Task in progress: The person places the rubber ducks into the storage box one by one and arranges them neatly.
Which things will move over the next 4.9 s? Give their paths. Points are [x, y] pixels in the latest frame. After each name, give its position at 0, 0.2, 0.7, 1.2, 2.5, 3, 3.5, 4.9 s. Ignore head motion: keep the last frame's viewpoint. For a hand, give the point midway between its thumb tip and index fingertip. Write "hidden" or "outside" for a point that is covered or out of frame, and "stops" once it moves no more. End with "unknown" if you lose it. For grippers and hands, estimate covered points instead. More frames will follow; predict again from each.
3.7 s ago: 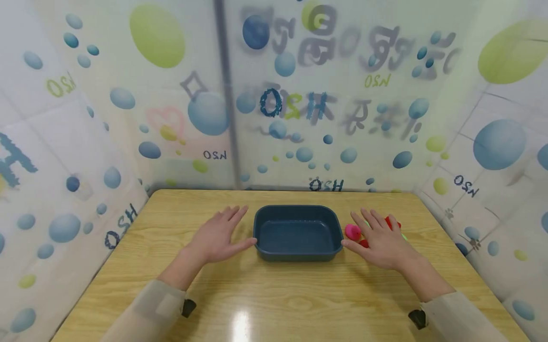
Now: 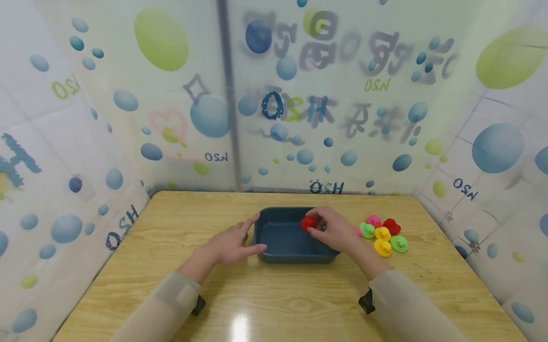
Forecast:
red rubber duck: [308, 223] [297, 224] [279, 226] [271, 229] stops
right hand: [303, 225] [292, 226] [273, 227] [267, 230] [267, 230] [267, 230] [267, 229] [339, 227]

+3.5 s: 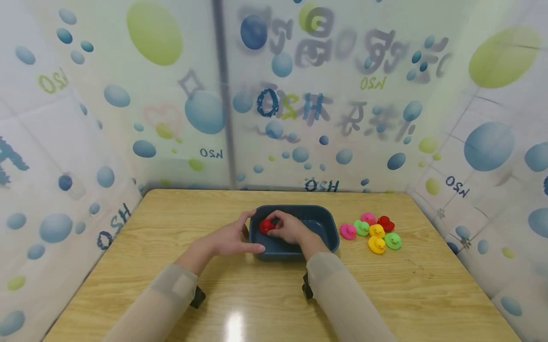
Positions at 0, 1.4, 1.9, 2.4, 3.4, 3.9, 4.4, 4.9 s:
green rubber duck: [393, 241] [393, 241] [393, 241] [392, 241] [400, 244] [386, 230] [355, 224] [325, 225]
right hand: [262, 228] [335, 225] [377, 232] [388, 240] [395, 241] [380, 230] [351, 225] [322, 225]

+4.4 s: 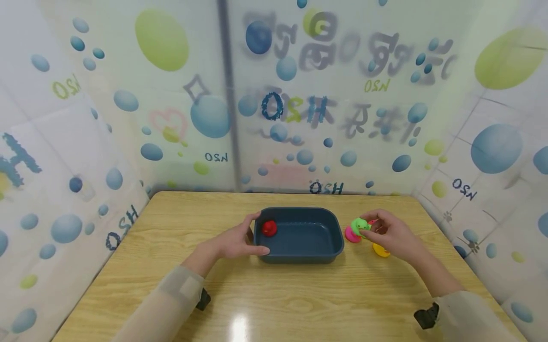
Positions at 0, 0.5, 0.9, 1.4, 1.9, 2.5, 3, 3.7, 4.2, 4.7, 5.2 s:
green rubber duck: [360, 226] [330, 227] [313, 226] [297, 225] [285, 228] stops
right hand: [356, 227] [326, 227] [309, 226] [291, 225] [279, 227] [277, 227] [278, 227] [279, 228] [286, 222] [320, 223] [361, 237]

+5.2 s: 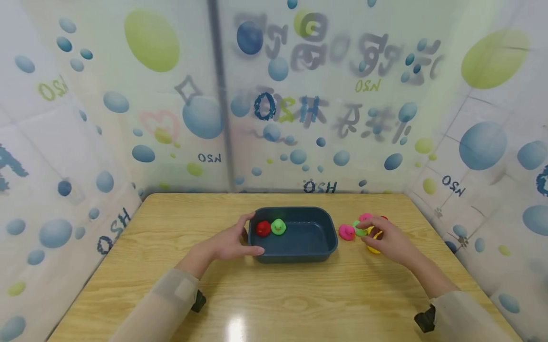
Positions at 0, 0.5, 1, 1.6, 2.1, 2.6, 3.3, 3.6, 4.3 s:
yellow rubber duck: [373, 248] [373, 248] [374, 249] [373, 250] [365, 239] [329, 221] [300, 221] [298, 227] [295, 226]
right hand: [354, 235] [373, 248] [371, 252] [368, 251] [361, 239] [327, 222] [296, 220] [294, 226] [293, 227]

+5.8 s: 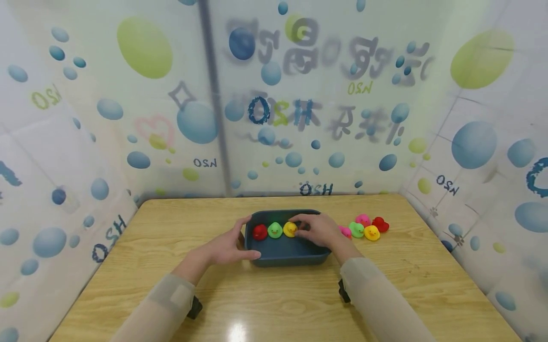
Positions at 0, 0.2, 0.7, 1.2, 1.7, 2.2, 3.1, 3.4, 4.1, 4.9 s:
red rubber duck: [380, 225] [380, 225] [380, 225] [380, 225] [380, 225] [379, 225] [398, 236] [400, 232] [349, 215] [308, 221]
right hand: [288, 228] [288, 228] [288, 226] [319, 217] [372, 218] [376, 221] [391, 236] [396, 230] [346, 217] [305, 221]

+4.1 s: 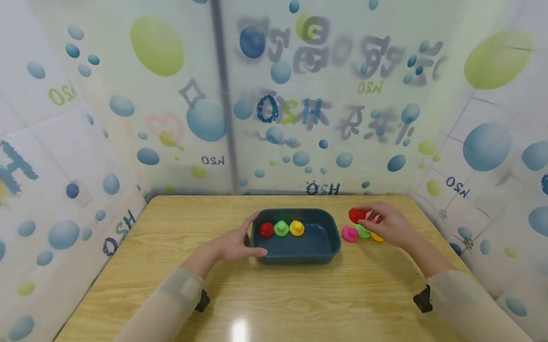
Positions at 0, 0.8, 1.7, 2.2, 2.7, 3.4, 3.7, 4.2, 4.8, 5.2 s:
red rubber duck: [357, 216] [315, 220] [312, 228] stops
right hand: [354, 217] [312, 220] [309, 228] [308, 229] [307, 229] [307, 228] [307, 228] [308, 221] [345, 216] [372, 226]

